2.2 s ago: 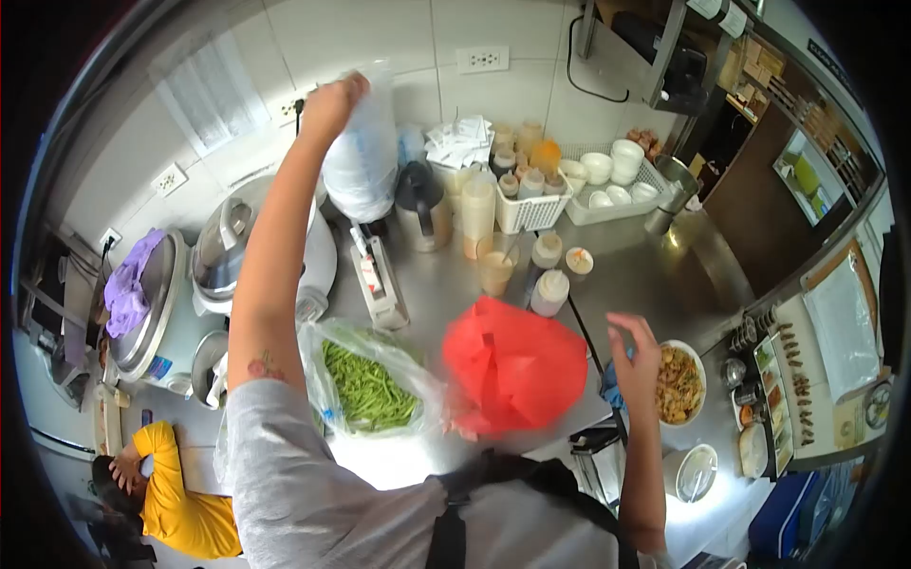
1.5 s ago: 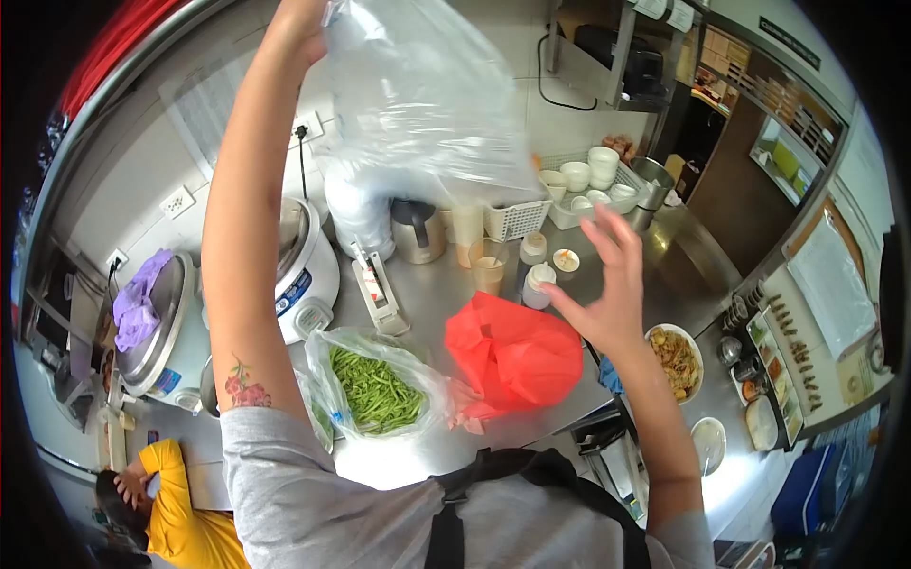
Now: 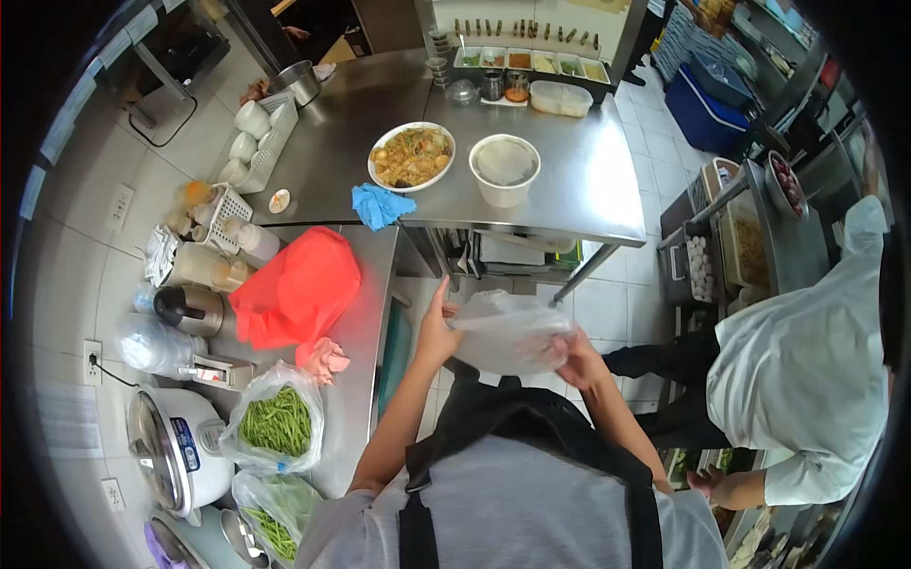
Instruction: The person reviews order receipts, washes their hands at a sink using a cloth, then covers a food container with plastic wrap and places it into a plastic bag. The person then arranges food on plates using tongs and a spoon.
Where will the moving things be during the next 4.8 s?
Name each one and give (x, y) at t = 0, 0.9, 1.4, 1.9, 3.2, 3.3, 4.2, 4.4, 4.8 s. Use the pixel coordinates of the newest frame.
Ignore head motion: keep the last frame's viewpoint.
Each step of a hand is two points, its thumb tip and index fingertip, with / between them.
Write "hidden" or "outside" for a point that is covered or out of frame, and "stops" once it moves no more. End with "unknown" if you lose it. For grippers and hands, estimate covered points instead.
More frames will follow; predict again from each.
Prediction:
clear plastic bag: (510, 334) (523, 252) (519, 259) (514, 233) (538, 218) (532, 203) (498, 165) (507, 161) (521, 128)
white lidded takeout container: (504, 168) (504, 168) (504, 168) (502, 163) (499, 115) (501, 112) (525, 147) stops
left hand: (460, 321)/(450, 274) (485, 262)/(488, 237) (479, 269)/(485, 237) (475, 256)/(480, 221) (500, 229)/(510, 208) (502, 209)/(510, 186) (494, 161)/(486, 144) (505, 135)/(505, 145) (509, 103)/(508, 107)
right hand: (555, 336)/(544, 314) (552, 277)/(571, 232) (553, 261)/(557, 243) (525, 163)/(517, 172) (547, 132)/(538, 136) (553, 129)/(543, 134) (566, 162)/(564, 165) (553, 158)/(553, 161) (558, 137)/(552, 140)

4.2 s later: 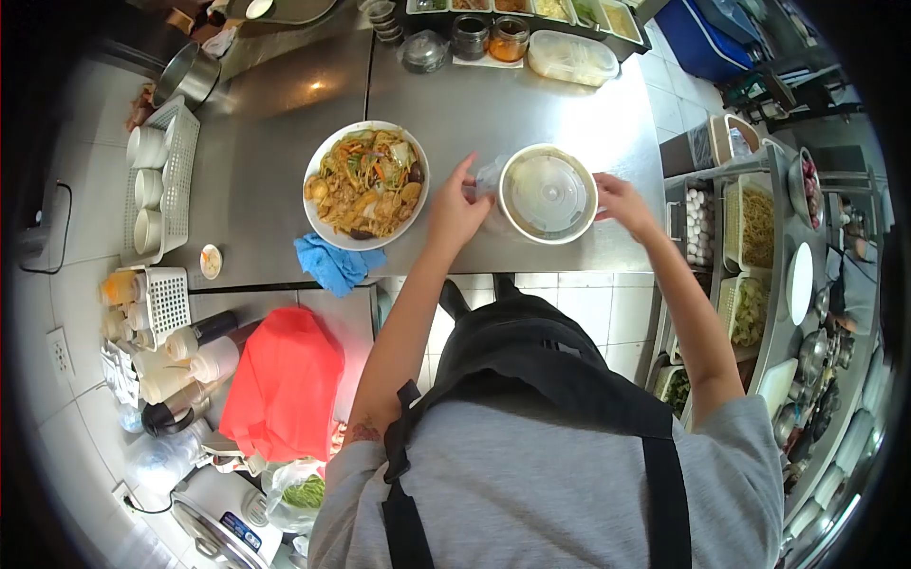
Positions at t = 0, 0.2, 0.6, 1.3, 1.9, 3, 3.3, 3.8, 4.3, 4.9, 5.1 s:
clear plastic bag: (495, 192) (507, 178) (537, 150) (566, 165) (559, 164) (544, 176) (578, 177) (556, 189) (561, 195) (559, 190) (551, 185)
left hand: (492, 196)/(477, 160) (505, 143)/(502, 151) (523, 117)/(519, 117) (500, 145)/(492, 89) (498, 184)/(432, 80) (575, 198)/(563, 148) (572, 179)/(559, 146) (560, 202)/(550, 166) (553, 191)/(551, 181) (567, 176)/(553, 170) (549, 182)/(557, 197)
right hand: (592, 188)/(585, 183) (573, 175)/(568, 172) (589, 160)/(577, 156) (650, 149)/(646, 140) (675, 156)/(666, 152) (535, 190)/(556, 183) (558, 196)/(571, 177) (574, 197)/(569, 177) (585, 176)/(548, 181) (578, 176)/(580, 174) (562, 183)/(571, 204)

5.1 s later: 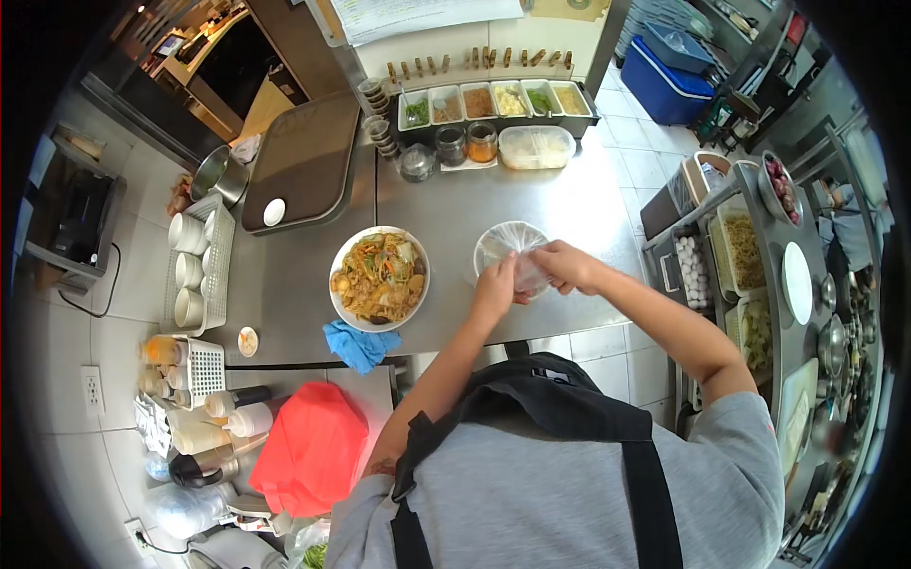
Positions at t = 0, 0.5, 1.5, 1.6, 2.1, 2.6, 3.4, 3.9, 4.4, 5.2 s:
clear plastic bag: (518, 259) (522, 253) (528, 266) (527, 264) (515, 262) (519, 267) (506, 258) (510, 267) (509, 265) (502, 275)
white lidded takeout container: (512, 257) (512, 257) (512, 257) (512, 257) (512, 257) (512, 257) (512, 257) (512, 257) (512, 257) (494, 297)
left hand: (517, 257)/(528, 268) (524, 261)/(536, 255) (508, 263)/(516, 250) (510, 263)/(514, 248) (512, 257)/(511, 258) (518, 268)/(508, 256) (510, 281)/(509, 259) (497, 264)/(500, 259) (505, 275)/(496, 279) (285, 478)/(272, 483)
right hand: (524, 254)/(534, 269) (540, 273)/(553, 293) (505, 228)/(516, 238) (508, 228)/(515, 239) (531, 267)/(526, 261) (532, 251)/(520, 238) (513, 264)/(517, 258) (517, 274)/(516, 265) (515, 273)/(513, 264) (508, 273)/(517, 261)

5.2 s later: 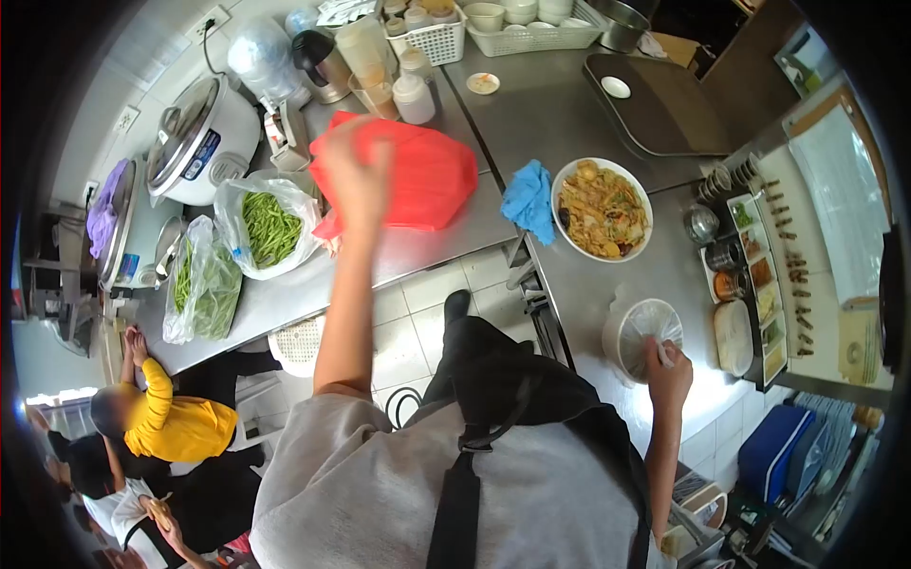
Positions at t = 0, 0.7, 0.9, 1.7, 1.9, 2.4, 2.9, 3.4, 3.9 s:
clear plastic bag: (645, 337) (411, 214) (307, 189) (369, 172) (384, 189) (363, 158) (377, 150) stops
white lidded takeout container: (642, 339) (336, 189) (254, 175) (342, 163) (360, 183) (347, 155) (369, 149) (383, 154) (383, 154)
red carrier bag: (404, 175) (395, 190) (425, 155) (393, 195) (388, 173) (387, 160) (400, 145) (412, 144) (426, 150)
left hand: (389, 148)/(376, 134) (320, 175)/(331, 168) (307, 174)/(317, 166) (306, 190)/(308, 185) (311, 174)/(305, 147) (304, 149)/(287, 111) (324, 149)/(333, 115) unknown
right hand: (653, 344)/(661, 350) (429, 204)/(458, 220) (329, 164)/(341, 178) (371, 160)/(372, 166) (370, 177)/(373, 166) (458, 168)/(460, 162) (461, 135)/(480, 126) (495, 112)/(496, 102) (512, 120)/(492, 119)

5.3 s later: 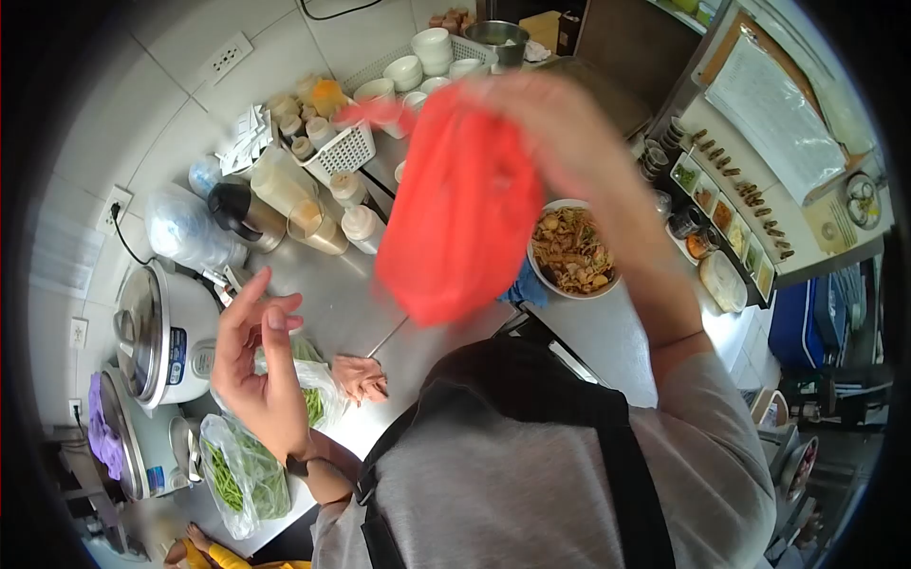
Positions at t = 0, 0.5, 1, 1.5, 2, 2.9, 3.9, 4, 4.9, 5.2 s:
red carrier bag: (455, 206) (619, 62) (609, 74) (616, 96) stops
metal tongs: (189, 454) (189, 454) (189, 454) (189, 464) (174, 478) (608, 323) (662, 287) (663, 283) (597, 265) (620, 254)
left hand: (280, 311)/(267, 277) (305, 387)/(301, 372) (232, 506)/(223, 503) (206, 463)/(200, 464) (166, 479)/(157, 471) (515, 442)/(516, 408) (614, 390)/(620, 376) (613, 389)/(620, 376) (509, 363)/(514, 350) (498, 348)/(504, 334)
right hand: (478, 94)/(461, 103) (576, 1)/(571, 7) (597, 34)/(596, 32) (599, 141)/(589, 123) (375, 347)/(363, 319) (586, 355)/(567, 338) (663, 307)/(661, 297) (666, 303)/(665, 293) (612, 281)/(615, 280) (642, 269)/(647, 271)

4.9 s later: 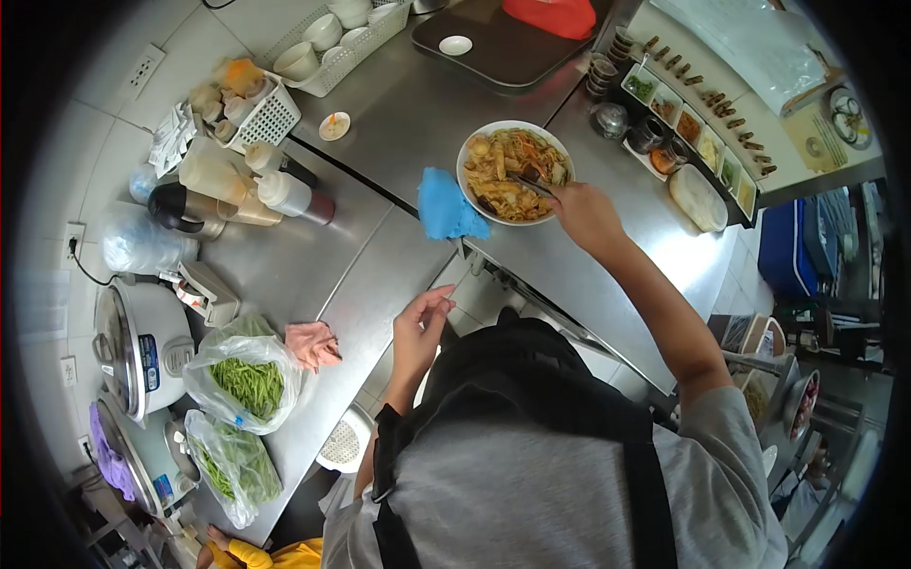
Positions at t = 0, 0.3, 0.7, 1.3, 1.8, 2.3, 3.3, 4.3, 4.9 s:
metal tongs: (534, 185) (557, 169) (558, 159) (559, 154) (507, 148) (541, 157) (511, 140) (576, 147) (566, 191)
left hand: (444, 306)/(449, 291) (429, 291)/(434, 275) (420, 291)/(426, 277) (419, 293)/(425, 279) (425, 294)/(431, 278) (423, 296)/(429, 279) (425, 292)/(432, 276) (434, 289)/(442, 275) (435, 286)/(444, 271)
right hand: (554, 200)/(560, 199) (587, 183)/(594, 185) (578, 170)/(589, 168) (584, 164)/(591, 172) (540, 154)/(549, 148) (573, 168)/(577, 166) (548, 139)/(544, 131) (601, 163)/(605, 163) (601, 199)/(606, 198)

